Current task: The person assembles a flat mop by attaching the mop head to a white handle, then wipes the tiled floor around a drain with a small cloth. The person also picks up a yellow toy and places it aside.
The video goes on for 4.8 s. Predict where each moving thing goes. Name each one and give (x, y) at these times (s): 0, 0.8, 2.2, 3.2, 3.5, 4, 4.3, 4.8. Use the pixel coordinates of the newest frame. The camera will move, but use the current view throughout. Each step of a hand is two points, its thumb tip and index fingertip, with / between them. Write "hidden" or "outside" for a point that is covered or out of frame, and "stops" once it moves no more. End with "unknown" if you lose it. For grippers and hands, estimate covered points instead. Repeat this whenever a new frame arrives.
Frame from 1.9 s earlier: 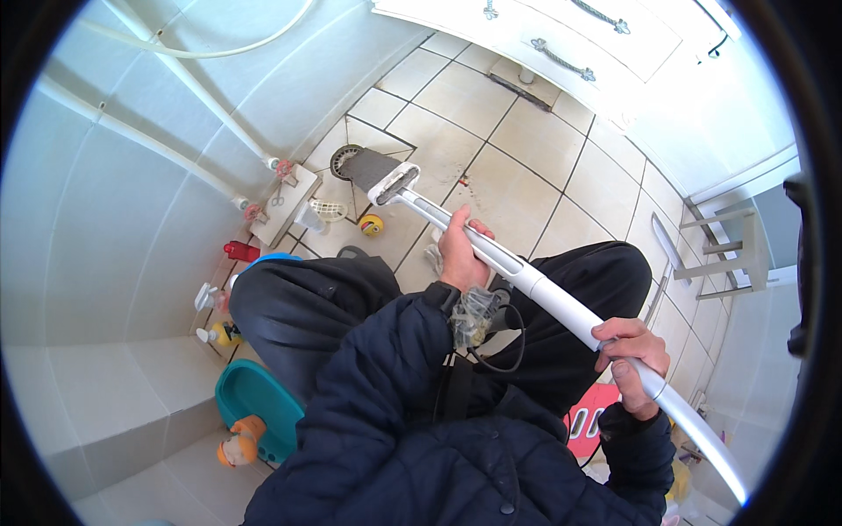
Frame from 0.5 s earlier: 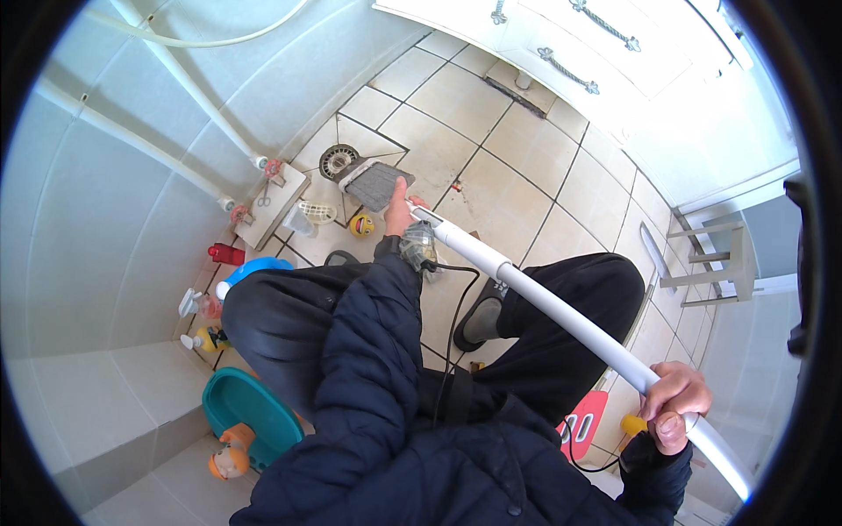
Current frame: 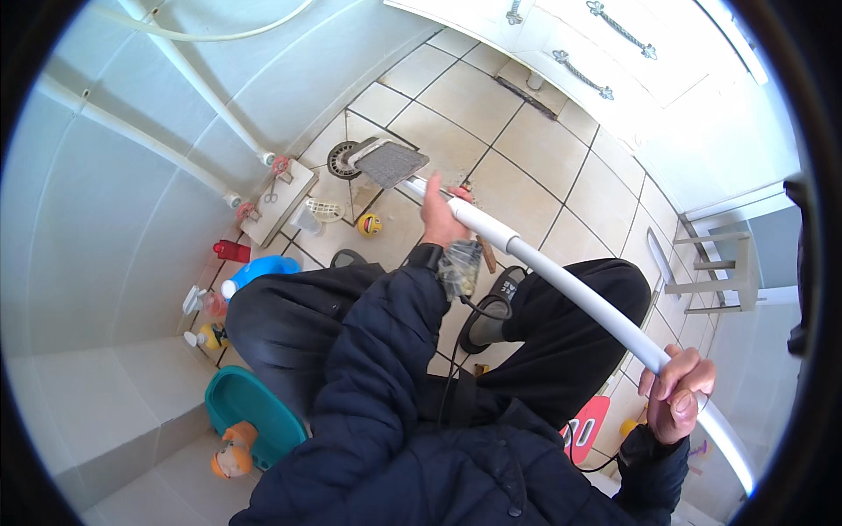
white flat mop with gray pad: (539, 264) (524, 288) (544, 275) (541, 284) (528, 296) (534, 291) (532, 303) (535, 292)
left hand: (431, 171)/(440, 187) (402, 173)/(408, 190) (455, 181)/(456, 197) (457, 186)/(459, 205) (418, 180)/(421, 200) (432, 187)/(432, 199) (424, 184)/(423, 197) (451, 191)/(449, 204)
right hand: (686, 402)/(678, 400) (665, 440)/(665, 429) (629, 346)/(620, 349) (610, 351)/(606, 357) (636, 405)/(631, 404) (669, 425)/(662, 420) (658, 446)/(653, 437) (646, 421)/(639, 415)

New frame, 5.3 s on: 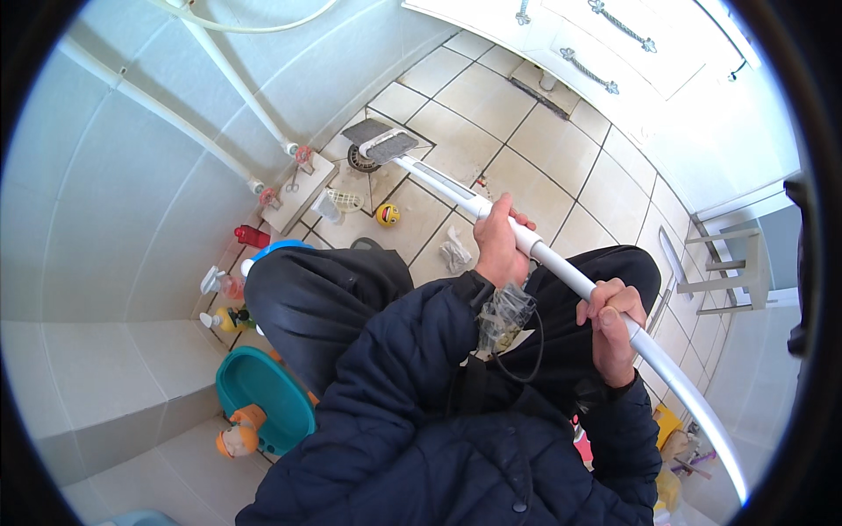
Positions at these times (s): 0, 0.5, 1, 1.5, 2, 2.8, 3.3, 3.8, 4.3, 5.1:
white flat mop with gray pad: (545, 255) (552, 262) (546, 262) (542, 267) (544, 265) (561, 266) (569, 276) (549, 271) stops
left hand: (504, 194)/(505, 210) (537, 217)/(545, 237) (496, 190)/(503, 208) (440, 171)/(442, 183) (463, 179)/(464, 191) (527, 203)/(531, 223) (552, 222)/(559, 245) (468, 176)/(469, 189) (438, 173)/(438, 184) (496, 197)/(495, 209)
right hand: (608, 313)/(607, 318) (587, 296)/(585, 301) (647, 350)/(637, 353) (707, 428)/(697, 426) (687, 410)/(679, 408) (641, 341)/(631, 341) (649, 343)/(636, 343) (675, 389)/(664, 389) (720, 441)/(710, 442) (643, 354)/(632, 351)

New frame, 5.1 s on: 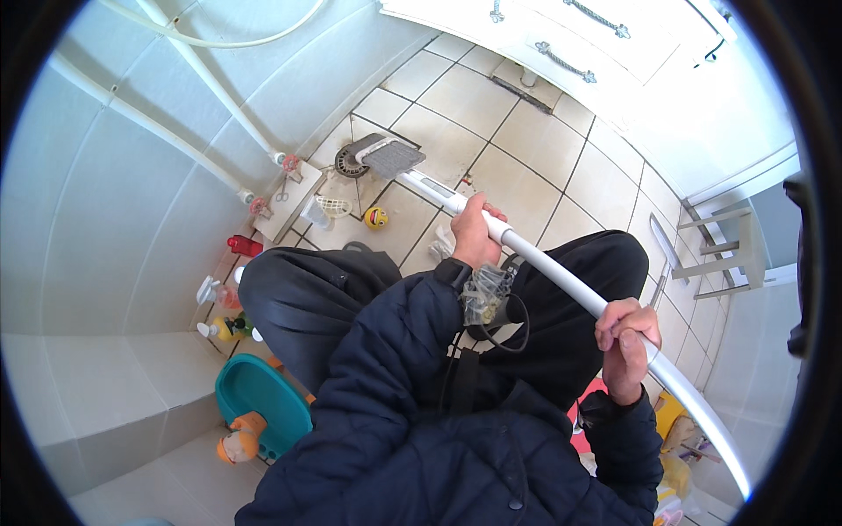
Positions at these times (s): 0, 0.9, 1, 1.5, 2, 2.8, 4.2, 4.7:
white flat mop with gray pad: (537, 258) (550, 264) (550, 264) (534, 265) (534, 260) (557, 283) (527, 252) (544, 269)
left hand: (479, 192)/(478, 204) (539, 218)/(544, 237) (537, 217)/(543, 237) (433, 178)/(438, 190) (429, 181)/(430, 190) (530, 235)/(534, 252) (418, 172)/(418, 180) (471, 192)/(469, 203)
right hand: (633, 334)/(622, 333) (645, 346)/(634, 342) (645, 348)/(634, 343) (709, 403)/(700, 403) (733, 392)/(719, 392) (681, 371)/(667, 370) (701, 371)/(688, 375) (672, 385)/(660, 382)

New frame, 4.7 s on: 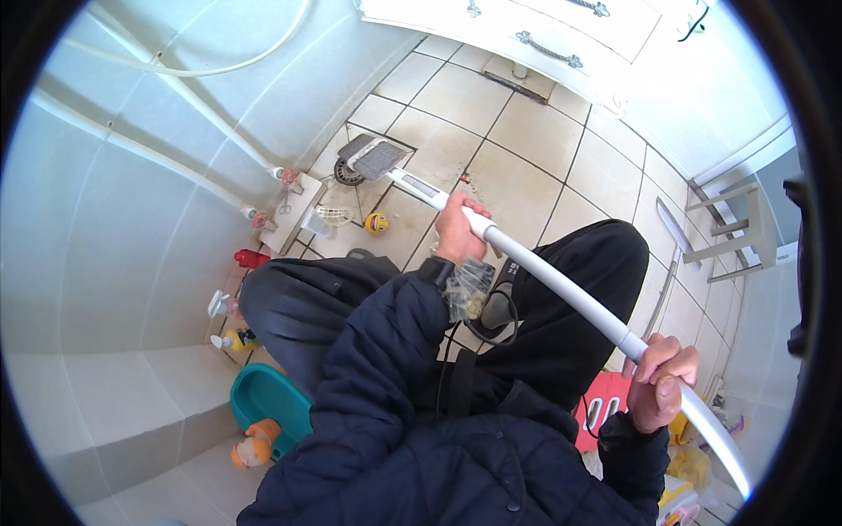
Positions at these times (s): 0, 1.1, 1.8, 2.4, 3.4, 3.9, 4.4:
white flat mop with gray pad: (534, 264) (535, 271) (529, 256) (533, 243) (536, 222) stops
left hand: (462, 191)/(461, 202) (482, 204)/(487, 216) (417, 177)/(421, 187) (430, 177)/(431, 187) (459, 168)/(459, 173) (459, 165)/(459, 169) (458, 163)/(460, 166)
right hand: (671, 383)/(660, 379) (657, 378)/(649, 376) (730, 392)/(719, 397) (764, 353)/(751, 366) (767, 359)/(753, 366) unknown

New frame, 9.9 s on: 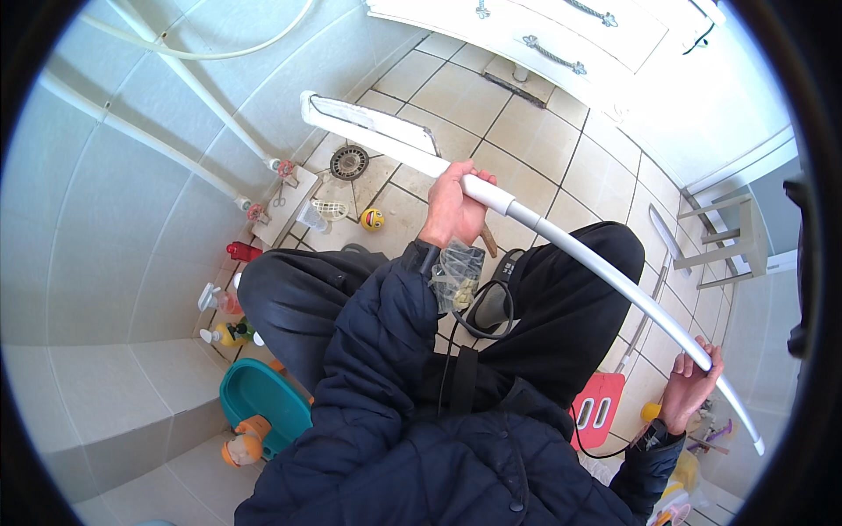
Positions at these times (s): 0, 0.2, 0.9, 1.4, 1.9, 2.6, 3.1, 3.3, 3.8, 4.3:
white flat mop with gray pad: (537, 224) (537, 224) (539, 235) (540, 247) (536, 243) (536, 239) (536, 242) (535, 238) (536, 244) (533, 249)

